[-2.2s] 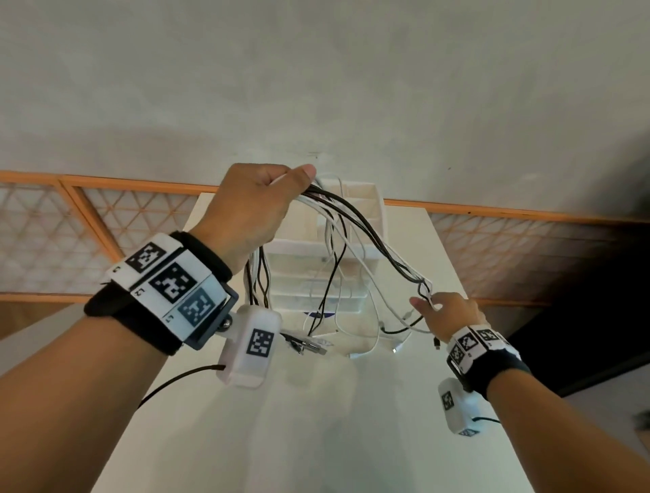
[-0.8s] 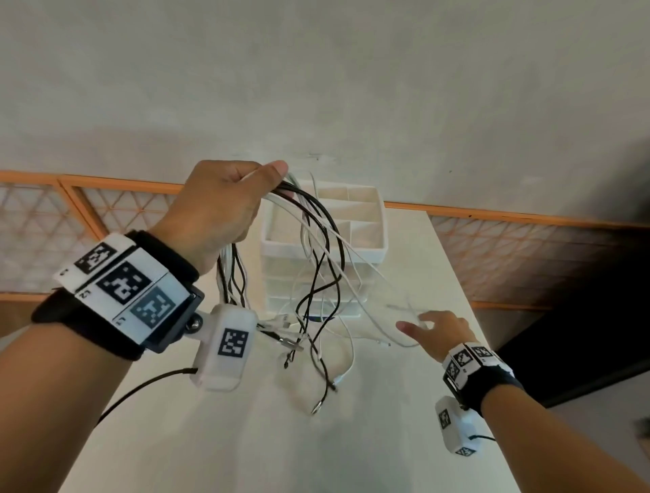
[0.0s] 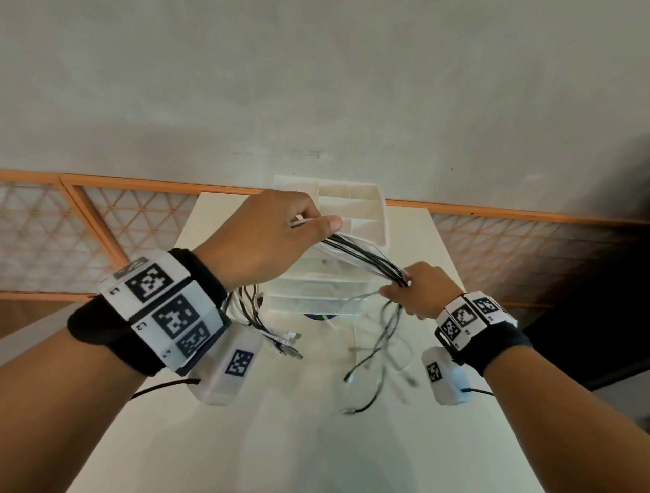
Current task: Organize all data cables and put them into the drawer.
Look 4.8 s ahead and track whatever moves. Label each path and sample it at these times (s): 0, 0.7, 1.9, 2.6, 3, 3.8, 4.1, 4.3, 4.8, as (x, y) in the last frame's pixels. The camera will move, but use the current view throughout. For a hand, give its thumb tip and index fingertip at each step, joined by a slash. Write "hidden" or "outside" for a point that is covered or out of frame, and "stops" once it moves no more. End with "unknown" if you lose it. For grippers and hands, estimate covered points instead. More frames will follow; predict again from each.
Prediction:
bundle of black and white data cables: (355, 254) (374, 224) (351, 294) (374, 354) (371, 351) (381, 343) (384, 344) (386, 346) (387, 296)
left hand: (340, 214)/(321, 234) (295, 235)/(274, 276) (309, 312)/(298, 325) (316, 334)/(307, 347) (323, 260)/(341, 299) (338, 261)/(328, 271) (341, 267)/(326, 268) (361, 241)/(350, 232) (366, 239)/(339, 289)
right hand: (381, 287)/(402, 301) (469, 168)/(456, 185) (357, 296)/(352, 296) (338, 338)/(326, 315) (338, 310)/(330, 289) (341, 287)/(336, 285) (337, 296)/(348, 309) (333, 303)/(341, 312) (376, 283)/(372, 282)

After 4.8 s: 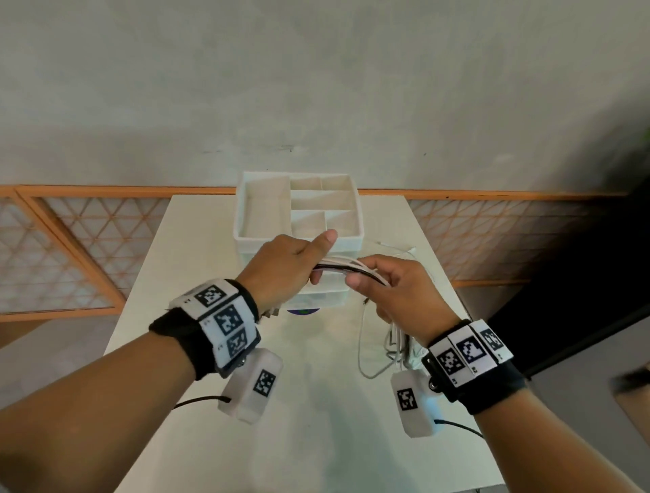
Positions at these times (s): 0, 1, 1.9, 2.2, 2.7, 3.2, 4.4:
bundle of black and white data cables: (361, 285) (324, 267) (328, 275) (318, 260) (328, 322) (312, 294) (301, 268)
left hand: (335, 229)/(312, 281) (375, 244)/(346, 268) (342, 257)/(336, 278) (351, 247)/(338, 271) (361, 331)/(340, 341) (340, 268)/(329, 299) (328, 270)/(333, 258)
right hand: (348, 273)/(346, 272) (337, 276)/(324, 286) (341, 262)/(333, 215) (336, 319)/(353, 332) (392, 291)/(398, 295) (378, 258)/(368, 268) (278, 352)/(297, 281)

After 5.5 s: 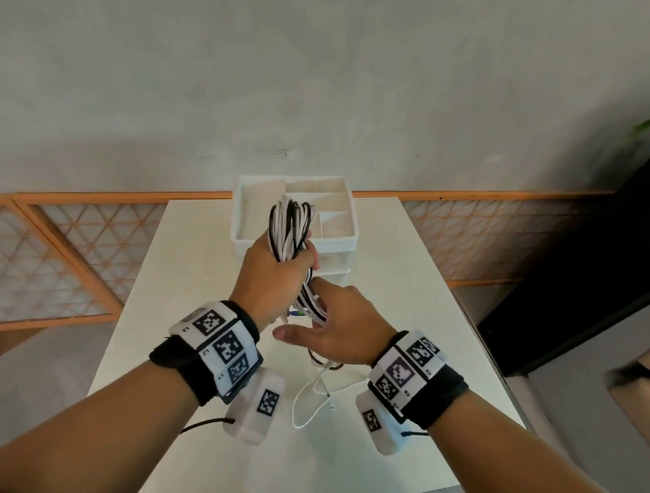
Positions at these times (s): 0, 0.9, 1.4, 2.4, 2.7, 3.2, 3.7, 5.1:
bundle of black and white data cables: (296, 264) (331, 302) (300, 281) (291, 289) (291, 278) (274, 261) (282, 278) (288, 287)
left hand: (311, 256)/(316, 250) (352, 333)/(348, 300) (322, 290)/(317, 275) (328, 253)/(332, 268) (328, 252)/(330, 265) (295, 244)/(303, 245) (305, 283)/(314, 273) (312, 260)/(318, 274)
right hand: (276, 329)/(302, 312) (334, 298)/(341, 283) (354, 276)/(349, 278) (312, 283)/(298, 277) (299, 283)/(294, 255) (313, 303)/(318, 312) (330, 347)/(351, 362) (314, 269)/(309, 290)

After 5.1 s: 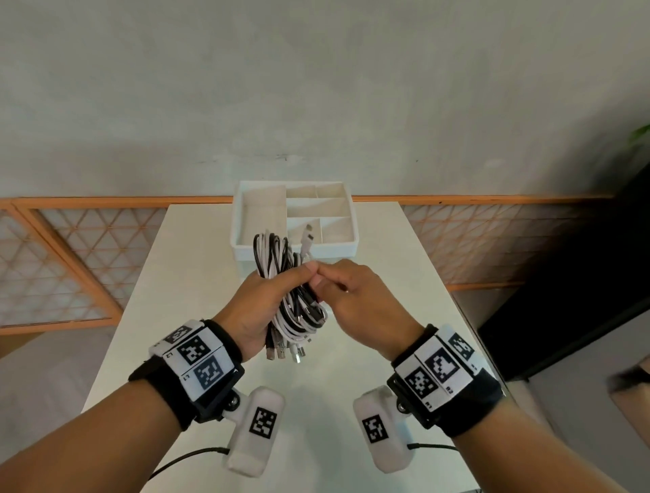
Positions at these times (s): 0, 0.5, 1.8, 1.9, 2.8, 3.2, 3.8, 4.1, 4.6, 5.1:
bundle of black and white data cables: (288, 293) (294, 291) (290, 290) (286, 288) (290, 286) (297, 286) (285, 277) (288, 286) (286, 289) (292, 292)
left hand: (313, 266)/(319, 280) (319, 268)/(329, 279) (319, 284)/(325, 286) (314, 273)/(326, 276) (326, 278)/(330, 271) (330, 268)/(339, 267) (316, 256)/(325, 260) (321, 274)/(322, 273) (322, 270)/(326, 283) (325, 278)/(331, 289)
right hand: (315, 275)/(310, 297) (314, 279)/(310, 269) (334, 267)/(322, 260) (331, 272)/(319, 262) (336, 254)/(321, 243) (333, 256)/(336, 227) (315, 278)/(314, 254) (327, 263)/(324, 266) (319, 286)/(312, 283) (308, 299)/(315, 287)

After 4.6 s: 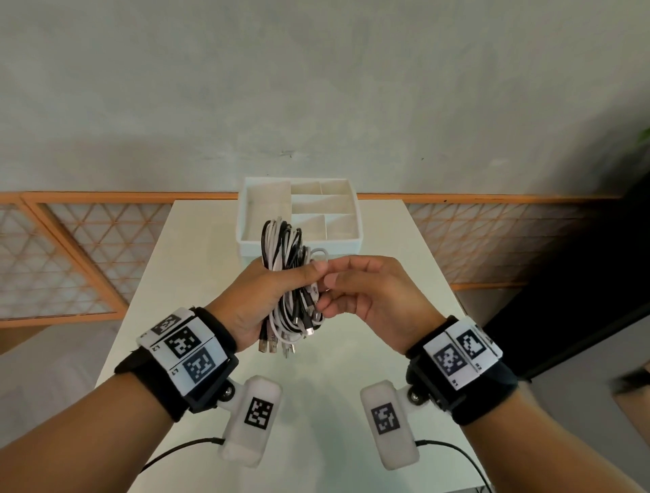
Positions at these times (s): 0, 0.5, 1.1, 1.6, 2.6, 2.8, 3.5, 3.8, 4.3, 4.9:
bundle of black and white data cables: (290, 285) (297, 287) (293, 283) (291, 280) (294, 284) (295, 286) (287, 291) (290, 293) (327, 296) (334, 278)
clear plastic organizer drawer: hidden hidden hidden hidden (328, 271) (328, 271) (328, 271) (328, 271) (296, 274) (288, 293)
left hand: (327, 265)/(330, 279) (329, 274)/(335, 285) (316, 279)/(321, 290) (310, 280)/(324, 272) (314, 293)/(307, 275) (316, 303)/(309, 282) (301, 304)/(301, 291) (302, 290)/(283, 293) (294, 293)/(294, 289) (320, 343)/(315, 344)
right hand: (323, 282)/(316, 279) (312, 295)/(319, 283) (312, 287)/(317, 288) (295, 288)/(309, 245) (279, 331)/(297, 272) (289, 328)/(300, 280) (275, 325)/(296, 277) (276, 325)/(295, 273) (322, 321)/(333, 283) (329, 305)/(336, 261)

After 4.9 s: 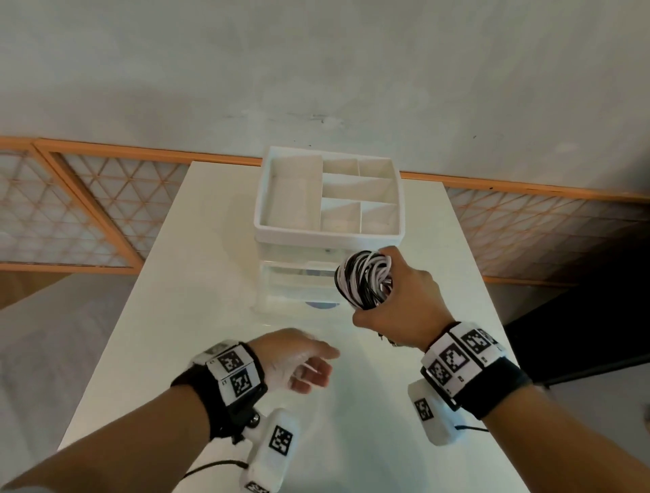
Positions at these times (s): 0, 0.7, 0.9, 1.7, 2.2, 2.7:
bundle of black and white data cables: (366, 283) (305, 300) (305, 312) (331, 305) (319, 279) (319, 279)
clear plastic organizer drawer: (310, 292) (310, 292) (310, 292) (319, 299) (323, 282) hidden
left hand: (342, 356)/(335, 355) (303, 304)/(301, 269) (314, 310)/(315, 298) (320, 315)/(324, 295) (330, 302)/(316, 280) unknown
right hand: (357, 316)/(371, 262) (322, 331)/(307, 279) (316, 336)/(309, 292) (345, 334)/(341, 315) (344, 303)/(341, 295) unknown

